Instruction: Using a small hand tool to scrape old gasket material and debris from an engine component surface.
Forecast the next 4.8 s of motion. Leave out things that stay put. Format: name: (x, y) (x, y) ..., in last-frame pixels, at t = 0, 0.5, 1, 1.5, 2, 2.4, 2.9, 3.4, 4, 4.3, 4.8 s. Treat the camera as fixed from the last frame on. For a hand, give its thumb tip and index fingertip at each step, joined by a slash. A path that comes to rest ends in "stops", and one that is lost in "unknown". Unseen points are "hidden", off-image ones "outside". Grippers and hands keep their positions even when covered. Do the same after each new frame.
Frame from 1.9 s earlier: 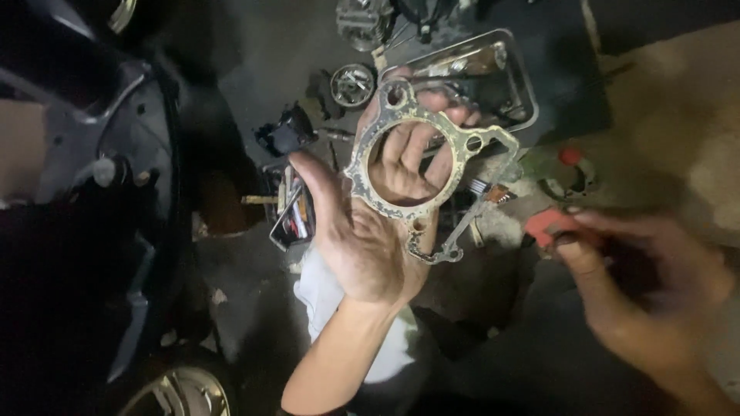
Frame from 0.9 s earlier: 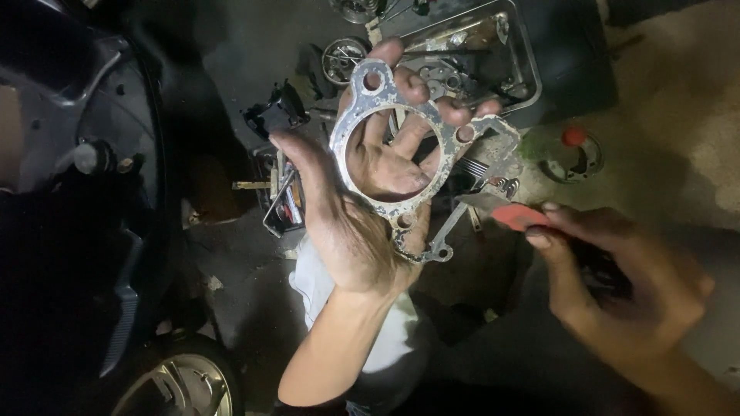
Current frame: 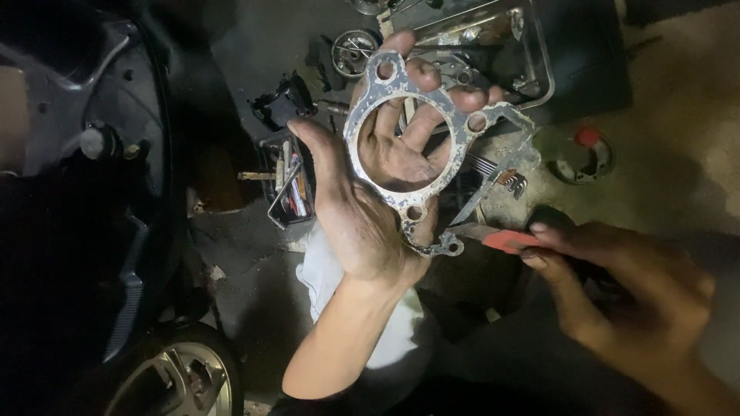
grey metal cylinder gasket: (425, 153) (428, 155) (436, 159) (438, 158) (439, 156) (438, 157) (424, 174) (423, 169) (486, 164) (490, 160) (496, 154)
red-handled utility knife: (515, 243) (516, 247) (519, 247) (515, 258) (507, 257) (503, 259) (682, 252) (594, 207) (644, 181) (601, 236) (605, 211)
left hand: (291, 120)/(402, 37) (300, 116)/(414, 44) (310, 115)/(432, 54) (314, 112)/(437, 50) (315, 116)/(432, 53) (315, 119)/(433, 61) (282, 151)/(435, 109) (295, 141)/(405, 65) (383, 133)/(466, 66) (462, 135)/(496, 94) (429, 114)/(511, 84)
right hand: (531, 261)/(549, 233) (544, 269)/(559, 239) (546, 269)/(551, 228) (551, 283)/(552, 246) (529, 268)/(545, 249) (529, 270)/(531, 243) (691, 255)/(675, 257) (583, 267)/(594, 210) (570, 197)/(572, 195) (549, 207)/(579, 194) (620, 242)/(622, 173)

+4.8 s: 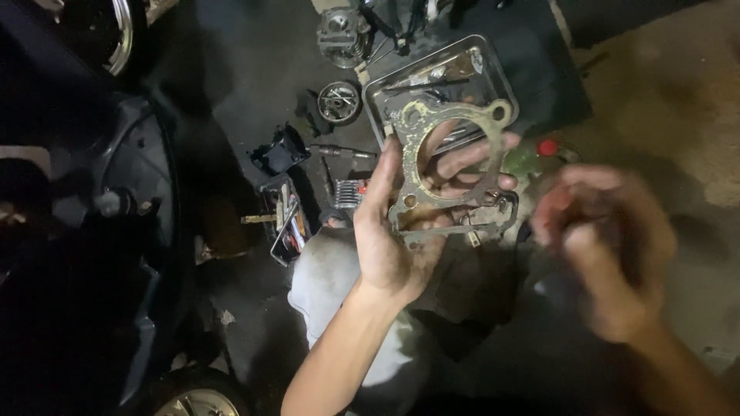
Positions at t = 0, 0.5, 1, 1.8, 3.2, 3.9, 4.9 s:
grey metal cylinder gasket: (453, 171) (407, 151) (387, 171) (383, 179) (386, 177) (424, 71) (426, 109)
red-handled utility knife: (557, 210) (512, 216) (491, 221) (493, 229) (483, 240) (575, 172) (532, 174)
left hand: (390, 144)/(458, 111) (390, 168)/(417, 88) (400, 170)/(372, 81) (349, 172)/(371, 106) (340, 172)/(370, 78) (334, 38)/outside (336, 67)/outside
right hand: (573, 236)/(566, 176) (520, 227)/(542, 198) (494, 238)/(526, 217) (494, 244)/(526, 218) (492, 258)/(513, 230) (577, 189)/(586, 168) (522, 186)/(531, 166)

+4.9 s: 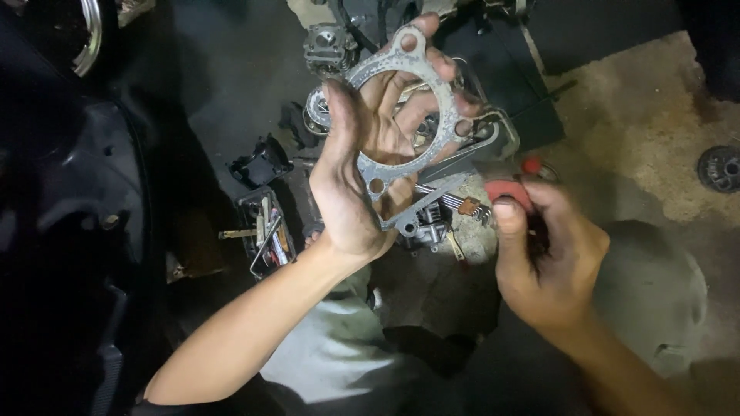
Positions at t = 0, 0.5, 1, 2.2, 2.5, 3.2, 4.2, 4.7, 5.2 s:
grey metal cylinder gasket: (410, 127) (413, 125) (414, 125) (417, 124) (419, 122) (404, 130) (411, 118) (394, 122) (446, 198)
red-handled utility knife: (509, 194) (488, 204) (489, 206) (496, 198) (494, 198) (498, 231) (613, 273) (581, 228) (587, 218)
left hand: (327, 84)/(426, 23) (326, 86)/(422, 37) (329, 89)/(431, 36) (328, 89)/(424, 36) (329, 85)/(434, 29) (314, 95)/(403, 17) (320, 79)/(411, 11) (289, 88)/(384, 14) (329, 168)/(436, 93)
right hand: (500, 205)/(508, 187) (482, 214)/(486, 199) (480, 219)/(479, 200) (490, 211)/(492, 191) (488, 213)/(486, 191) (485, 244)/(472, 224) (613, 294)/(606, 271) (579, 250)/(564, 224) (588, 239)/(564, 217)

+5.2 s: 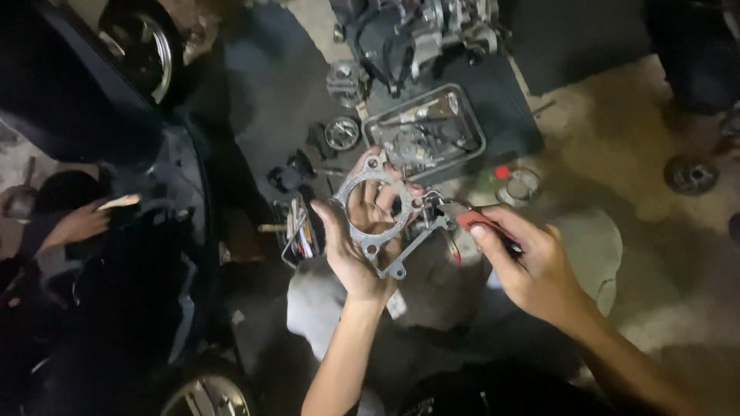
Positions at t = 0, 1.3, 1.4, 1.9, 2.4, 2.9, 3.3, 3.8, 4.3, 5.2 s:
grey metal cylinder gasket: (384, 214) (410, 253) (413, 255) (410, 260) (392, 198) (359, 161) (357, 160) (365, 171) stops
red-handled utility knife: (479, 223) (493, 277) (492, 279) (490, 281) (477, 233) (435, 193) (408, 206) (409, 208) (413, 212) (407, 217)
left hand: (312, 200)/(377, 149) (339, 257)/(390, 207) (339, 257)/(390, 206) (338, 260)/(394, 199) (317, 193)/(378, 137) (280, 155)/(342, 94) (290, 159)/(349, 119) (303, 165)/(359, 125) stops
right hand: (478, 236)/(467, 222) (494, 290)/(486, 278) (495, 292)/(490, 284) (492, 296)/(487, 286) (477, 247)/(470, 232) (433, 207)/(424, 188) (412, 220)/(400, 204) (412, 222)/(400, 207) (411, 225)/(405, 209) (408, 232)/(399, 217)

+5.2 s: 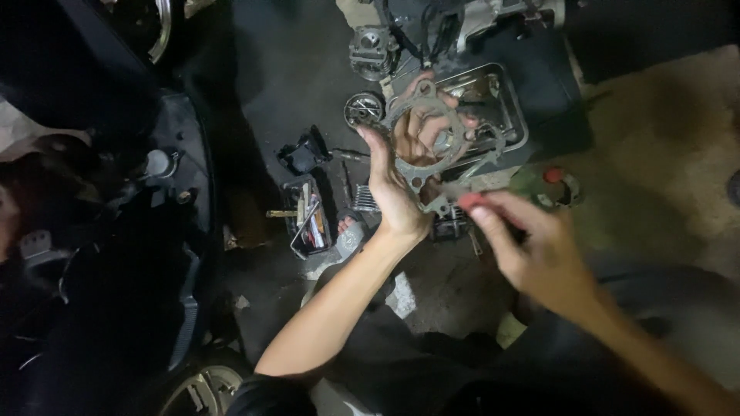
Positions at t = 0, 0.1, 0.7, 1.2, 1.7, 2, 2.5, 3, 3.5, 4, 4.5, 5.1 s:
grey metal cylinder gasket: (434, 144) (435, 143) (438, 140) (450, 132) (448, 139) (447, 140) (450, 147) (447, 144) (449, 145) (450, 149) (450, 149) (449, 136)
red-handled utility knife: (474, 202) (485, 195) (495, 194) (501, 193) (528, 193) (521, 196) (514, 198) (516, 195) (525, 192) (531, 190) (523, 193) (530, 178)
left hand: (360, 131)/(430, 92) (361, 129)/(433, 90) (367, 118)/(440, 82) (370, 113)/(444, 90) (365, 117)/(445, 64) (364, 125)/(445, 75) (372, 130)/(450, 74) (368, 127)/(438, 81) (371, 130)/(441, 91) (368, 132)/(445, 81) (370, 132)/(446, 78) (375, 119)/(446, 77)
right hand: (475, 220)/(463, 202) (485, 214)/(473, 193) (495, 211)/(490, 191) (503, 211)/(503, 188) (528, 204)/(518, 198) (519, 210)/(515, 195) (514, 209)/(511, 199) (514, 209)/(514, 193) (524, 203)/(523, 195) (528, 201)/(527, 190) (522, 209)/(524, 195) (531, 194)/(526, 178)

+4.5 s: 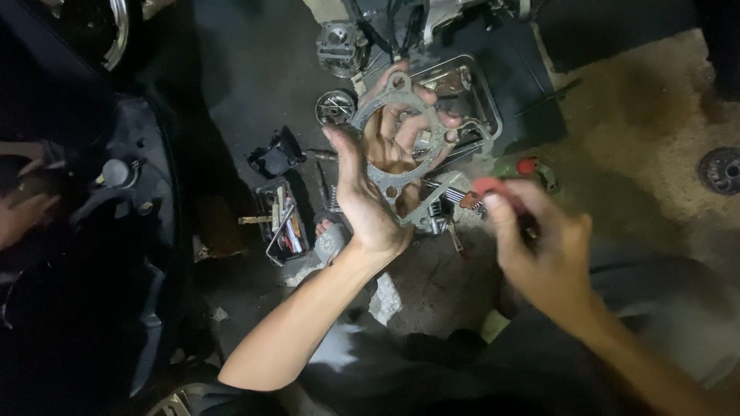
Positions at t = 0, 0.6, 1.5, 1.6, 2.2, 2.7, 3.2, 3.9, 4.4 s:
grey metal cylinder gasket: (410, 146) (410, 131) (412, 126) (412, 124) (409, 127) (408, 126) (433, 162) stops
red-handled utility knife: (491, 188) (496, 172) (494, 172) (483, 180) (488, 182) (511, 181) (531, 208) (556, 211) (552, 208)
left hand: (323, 131)/(402, 70) (329, 117)/(403, 70) (337, 105)/(405, 45) (331, 105)/(405, 59) (326, 116)/(397, 53) (316, 115)/(405, 83) (376, 180)/(406, 137) (350, 179)/(417, 83) (349, 179)/(418, 84)
right hand: (491, 205)/(492, 190) (498, 189)/(492, 172) (495, 187)/(491, 172) (484, 195)/(479, 182) (484, 195)/(482, 181) (493, 215)/(509, 182) (485, 224)/(517, 236) (507, 214)/(511, 208) (501, 221)/(513, 202)

